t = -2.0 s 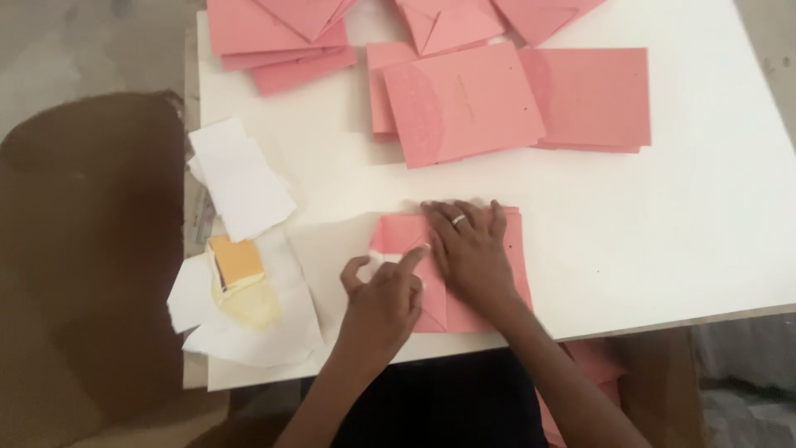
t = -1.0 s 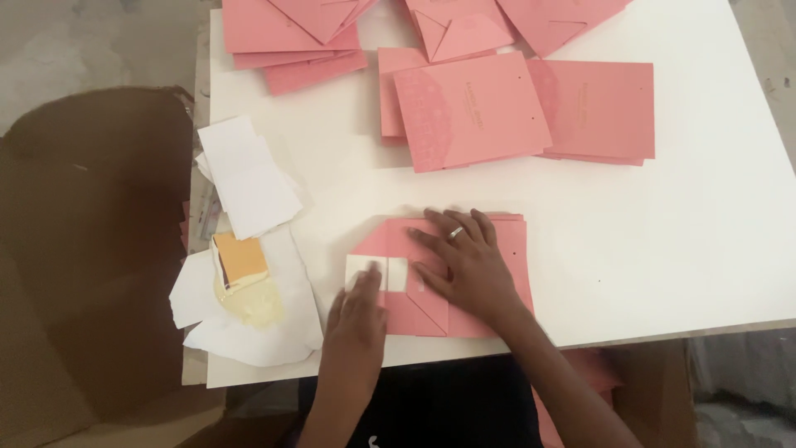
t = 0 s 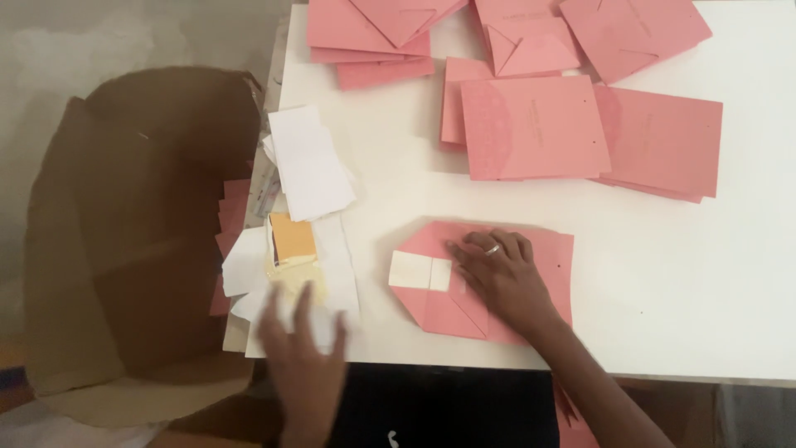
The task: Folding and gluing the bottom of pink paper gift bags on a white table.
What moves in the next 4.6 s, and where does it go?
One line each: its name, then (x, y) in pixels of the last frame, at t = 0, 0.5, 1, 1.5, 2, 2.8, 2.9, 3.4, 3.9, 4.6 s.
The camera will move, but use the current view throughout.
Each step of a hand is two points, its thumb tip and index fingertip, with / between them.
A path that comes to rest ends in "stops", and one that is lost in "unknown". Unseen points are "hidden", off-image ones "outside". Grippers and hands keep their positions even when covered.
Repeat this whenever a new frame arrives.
left hand: (340, 315)/(306, 285) (308, 316)/(295, 296) (333, 318)/(336, 296) (420, 253)/(432, 232) (411, 249)/(425, 237) (410, 234)/(417, 232) (405, 239)/(408, 242) (381, 280)/(409, 251) (373, 290)/(398, 266) (376, 302)/(400, 283)
right hand: (460, 274)/(450, 246) (452, 296)/(443, 251) stops

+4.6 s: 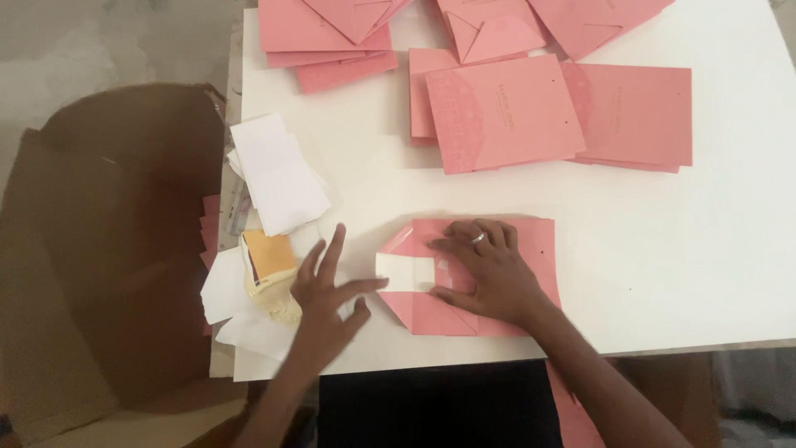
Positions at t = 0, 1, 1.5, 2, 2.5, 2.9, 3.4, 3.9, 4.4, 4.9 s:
pink paper gift bag: (480, 276) (480, 277) (482, 278) (486, 279) (484, 284) (486, 287) (534, 235) hidden hidden hidden
pink paper gift bag: (504, 113) (504, 113) (504, 113) (504, 113) (504, 113) (504, 113) (489, 303) (493, 290) (489, 289) (474, 283)
left hand: (361, 307)/(382, 285) (374, 326)/(383, 302) (382, 298)/(339, 261) (435, 291)/(397, 244) (440, 277)/(394, 234) (470, 168)/(502, 123) (432, 248)/(379, 184) (441, 240)/(398, 207) (435, 244)/(408, 215) (409, 237)/(387, 218)
right hand: (435, 294)/(432, 245) (435, 291)/(432, 245) (440, 284)/(435, 243) (444, 282)/(427, 256) (446, 286)/(431, 259) (444, 287)/(432, 261) (461, 269)/(449, 238) (521, 221)/(507, 194) (553, 213)/(549, 182) (461, 242)/(456, 210)

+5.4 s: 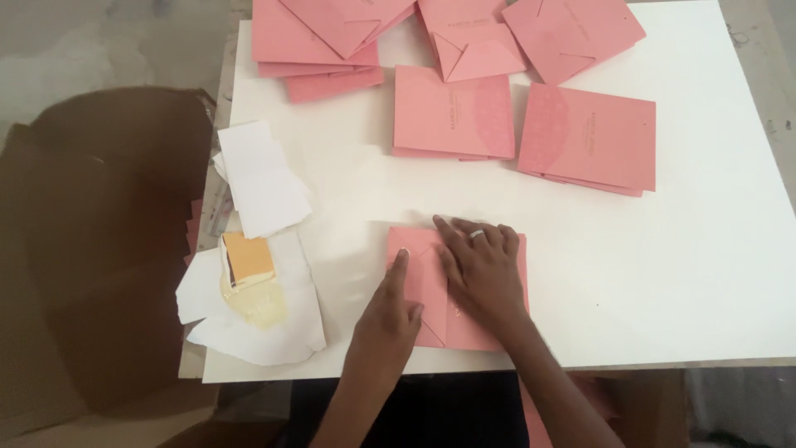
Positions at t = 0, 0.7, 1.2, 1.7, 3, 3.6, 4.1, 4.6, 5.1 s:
left hand: (420, 310)/(400, 257) (399, 297)/(366, 266) (396, 318)/(399, 278) (427, 344)/(428, 293) (367, 271)/(383, 246) (358, 263)/(372, 238) (348, 268)/(365, 252) (289, 304)/(295, 272) (288, 337)/(268, 306)
right hand: (440, 251)/(440, 218) (441, 252)/(441, 219) (439, 253)/(438, 224) (440, 256)/(433, 229) (425, 275)/(424, 231) stops

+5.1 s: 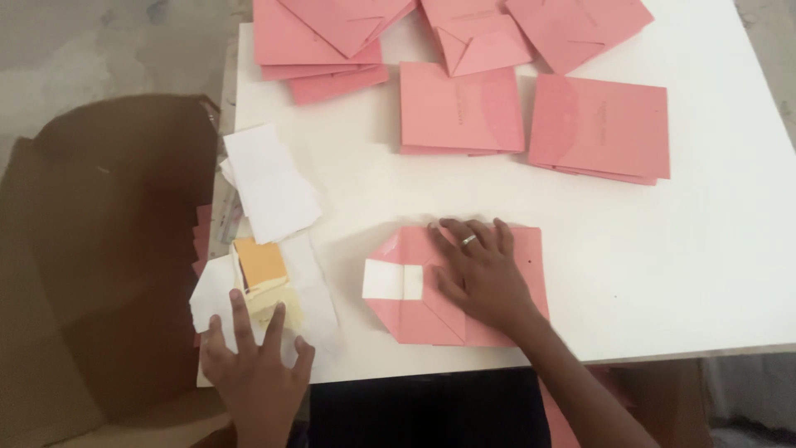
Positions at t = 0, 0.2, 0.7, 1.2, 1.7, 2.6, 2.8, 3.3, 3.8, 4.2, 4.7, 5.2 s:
left hand: (296, 340)/(275, 310) (298, 345)/(286, 327) (383, 251)/(402, 236) (353, 266)/(374, 257) (347, 304)/(369, 272) (343, 322)/(362, 295) (362, 346)/(374, 304) (369, 352)/(382, 321) (376, 351)/(384, 325) (376, 351)/(384, 324) (356, 322)/(358, 287) (370, 338)/(377, 312)

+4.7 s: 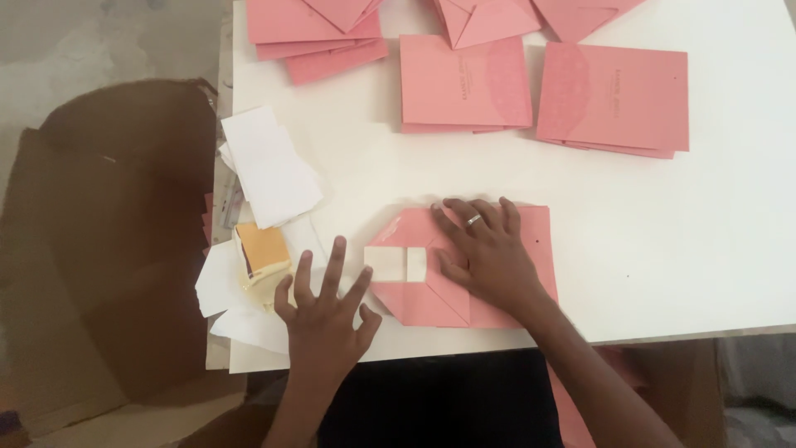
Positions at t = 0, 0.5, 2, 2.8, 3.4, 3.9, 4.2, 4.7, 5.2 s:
pink paper gift bag: (475, 266) (475, 267) (477, 272) (505, 313) hidden hidden hidden hidden hidden
pink paper gift bag: (465, 83) (465, 83) (465, 83) (461, 236) (476, 258) (474, 273) stops
left hand: (363, 304)/(365, 269) (378, 320)/(384, 295) (425, 143)/(456, 101) (406, 306)/(367, 259) (463, 299)/(427, 239) (459, 309)/(425, 255) (461, 308)/(426, 257) (435, 285)/(384, 252) (424, 306)/(406, 252)
right hand: (437, 257)/(438, 209) (436, 257)/(438, 208) (435, 260)/(429, 217) (450, 273)/(461, 240) (469, 239)/(459, 214) (571, 184)/(540, 164) (502, 205)/(498, 185) (448, 227)/(441, 196) (451, 229)/(445, 199)

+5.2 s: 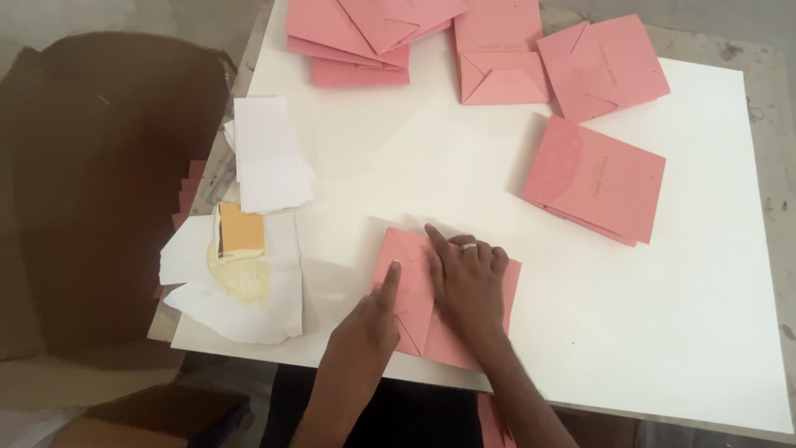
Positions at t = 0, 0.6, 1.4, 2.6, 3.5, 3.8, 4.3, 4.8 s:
left hand: (389, 324)/(385, 268) (429, 295)/(404, 253) (427, 295)/(405, 258) (404, 302)/(403, 256) (424, 261)/(438, 219) (405, 276)/(424, 229) (412, 292)/(421, 239) (415, 301)/(402, 253)
right hand: (433, 257)/(434, 227) (436, 254)/(439, 225) (438, 257)/(437, 228) (438, 261)/(439, 231) (438, 262)/(439, 232) (438, 262)/(439, 232) (441, 258)/(443, 234) (421, 329)/(438, 276)

